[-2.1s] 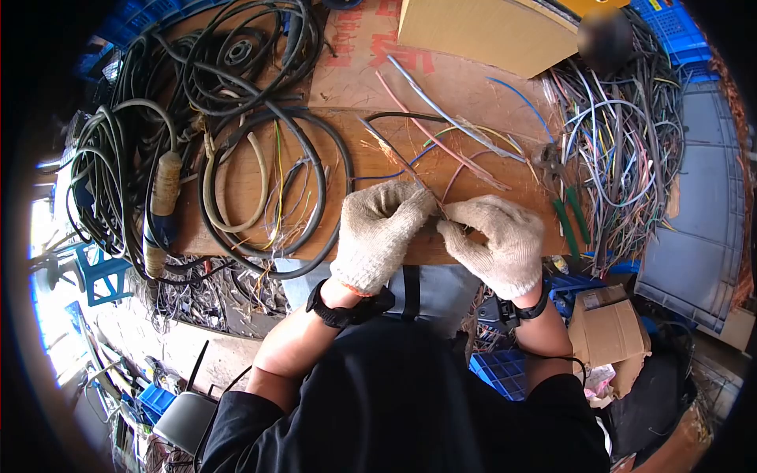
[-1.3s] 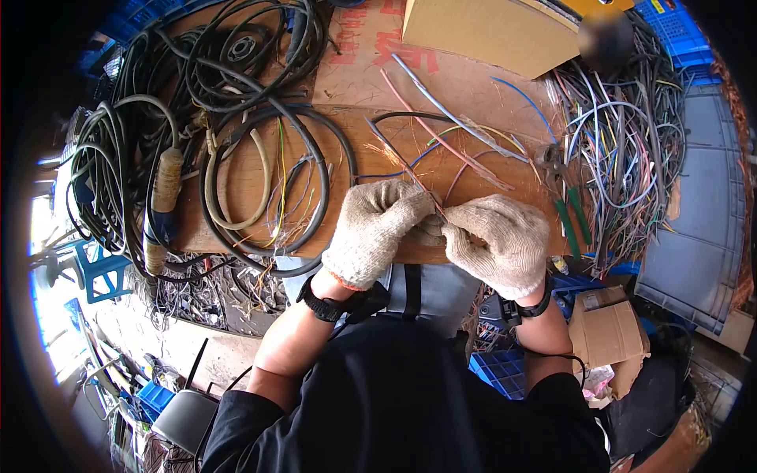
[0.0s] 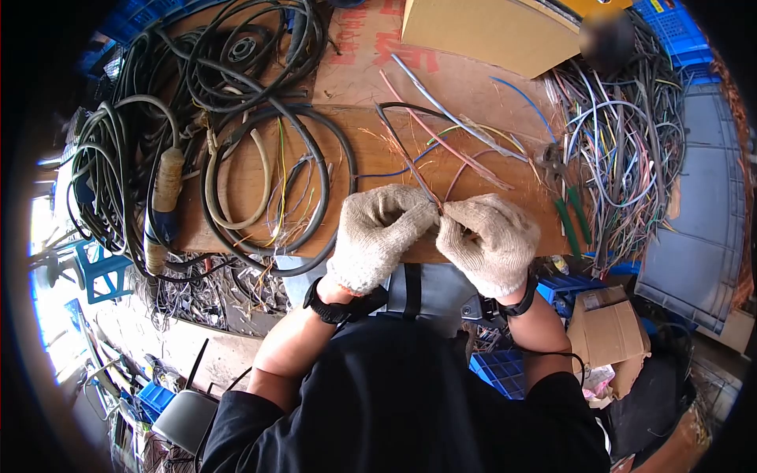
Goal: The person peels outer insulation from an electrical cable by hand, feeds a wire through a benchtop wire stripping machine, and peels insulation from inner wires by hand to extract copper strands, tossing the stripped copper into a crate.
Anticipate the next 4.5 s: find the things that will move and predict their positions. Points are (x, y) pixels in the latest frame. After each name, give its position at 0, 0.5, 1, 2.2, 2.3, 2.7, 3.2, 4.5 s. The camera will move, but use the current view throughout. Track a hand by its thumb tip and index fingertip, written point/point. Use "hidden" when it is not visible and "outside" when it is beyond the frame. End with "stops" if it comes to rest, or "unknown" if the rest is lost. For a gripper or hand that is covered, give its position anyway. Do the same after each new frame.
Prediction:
black cable with exposed copper strands: (392, 132) (391, 142) (390, 147) stops
left hand: (429, 214)/(433, 214) (430, 204)/(434, 216) (432, 210)/(433, 229) (421, 223)/(418, 228) (421, 225)/(419, 229) (422, 221)/(423, 229) (424, 223)/(423, 229) (417, 223)/(422, 232)
right hand: (439, 227)/(449, 208) (444, 230)/(452, 218) (453, 225)/(453, 228) (430, 232)/(434, 220) (437, 228)/(439, 220) (441, 218)/(442, 214) (438, 229)/(443, 216) (447, 212)/(445, 214)

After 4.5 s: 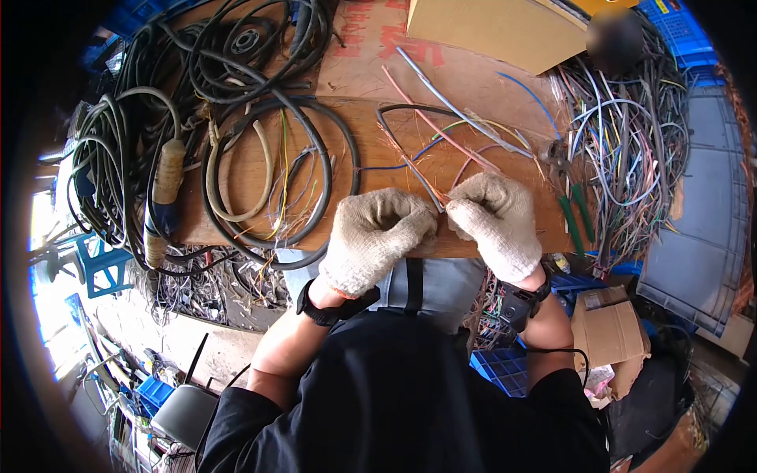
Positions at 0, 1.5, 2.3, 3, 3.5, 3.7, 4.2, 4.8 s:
black cable with exposed copper strands: (390, 137) (389, 143) (382, 150) stops
right hand: (451, 206)/(450, 208) (448, 217)/(446, 210) (445, 229)/(442, 200) (447, 218)/(444, 203) (445, 218)/(442, 207) (446, 216)/(445, 204) (446, 212)/(444, 204) (452, 206)/(453, 200)

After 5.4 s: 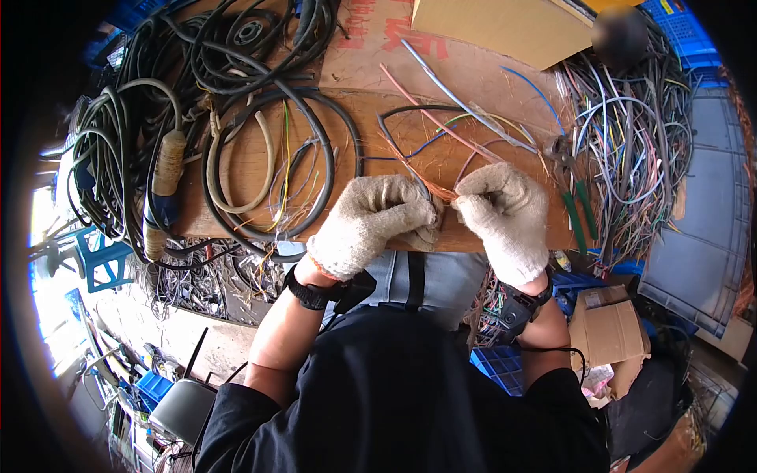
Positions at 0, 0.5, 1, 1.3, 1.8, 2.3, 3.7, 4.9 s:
black cable with exposed copper strands: (390, 141) (390, 140) (385, 141) (375, 149) (375, 148) (380, 147) (382, 147) (387, 147)
right hand: (459, 201)/(461, 192) (451, 226)/(456, 196) (441, 223)/(451, 208) (450, 214)/(458, 199) (457, 202)/(454, 205) (451, 222)/(456, 199) (469, 208)/(461, 194) (457, 201)/(466, 168)

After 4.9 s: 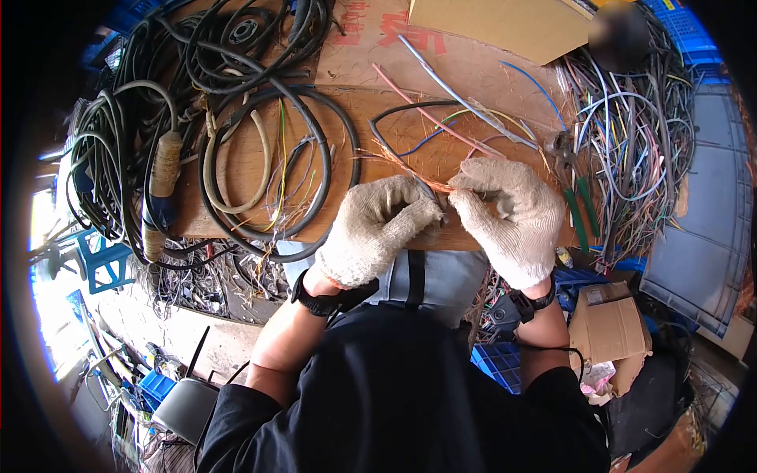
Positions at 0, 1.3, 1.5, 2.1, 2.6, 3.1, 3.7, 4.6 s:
left hand: (430, 208)/(430, 218) (428, 209)/(428, 217) (427, 209)/(429, 216) (423, 190)/(426, 202) (430, 193)/(432, 207) (438, 199)/(437, 208) (434, 202)/(437, 216) (441, 202)/(432, 210)
right hand: (455, 199)/(465, 165) (466, 183)/(475, 161) (472, 178)/(481, 158) (460, 186)/(465, 164) (443, 214)/(471, 152) (448, 194)/(455, 182) (453, 183)/(455, 179) (440, 194)/(449, 163)

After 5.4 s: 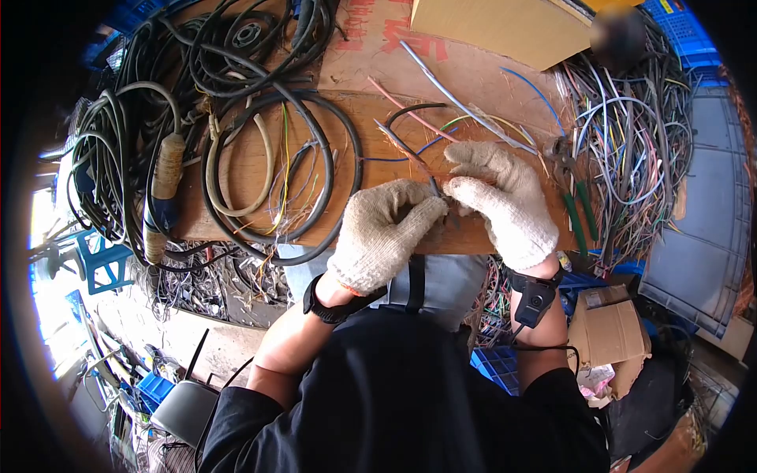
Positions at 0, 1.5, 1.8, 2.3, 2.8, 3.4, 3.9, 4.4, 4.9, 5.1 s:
black cable with exposed copper strands: (394, 137) (405, 128) (402, 125) (380, 153) stops
left hand: (440, 207)/(437, 217) (431, 193)/(433, 205) (424, 190)/(432, 201) (418, 192)/(429, 201) (421, 200)/(426, 216) (422, 201)/(427, 215) (420, 194)/(428, 203) (421, 191)/(427, 202) (429, 194)/(433, 207) (434, 204)/(432, 210)
right hand: (455, 188)/(450, 158) (475, 169)/(472, 152) (470, 169)/(467, 148) (446, 187)/(446, 165) (451, 179)/(451, 163) (451, 179)/(449, 164) (479, 190)/(484, 144) (481, 205)/(489, 192) (456, 214)/(457, 210) (453, 213)/(452, 206)

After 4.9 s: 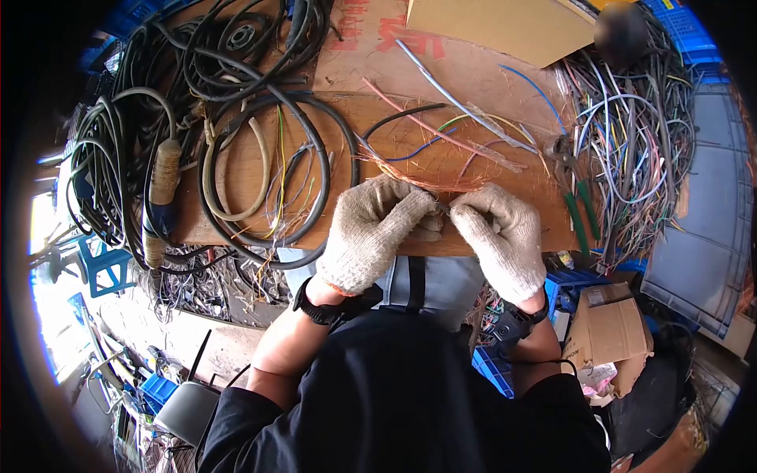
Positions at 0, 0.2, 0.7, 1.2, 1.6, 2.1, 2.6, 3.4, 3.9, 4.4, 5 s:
left hand: (426, 197)/(431, 210) (431, 207)/(430, 213) (429, 206)/(426, 208) (428, 205)/(427, 210) (429, 208)/(428, 216) (433, 213)/(425, 211) (431, 218)/(426, 214) (426, 207)/(423, 210) (423, 207)/(418, 210) (428, 214)/(422, 211) (429, 217)/(424, 211)
right hand: (454, 216)/(455, 213) (452, 215)/(451, 209) (454, 221)/(452, 209) (451, 229)/(444, 230) (452, 231)/(445, 234) (448, 226)/(453, 213) (453, 225)/(449, 220) (446, 231)/(452, 222) (451, 228)/(453, 221) (450, 226)/(452, 219) (439, 233)/(448, 222)

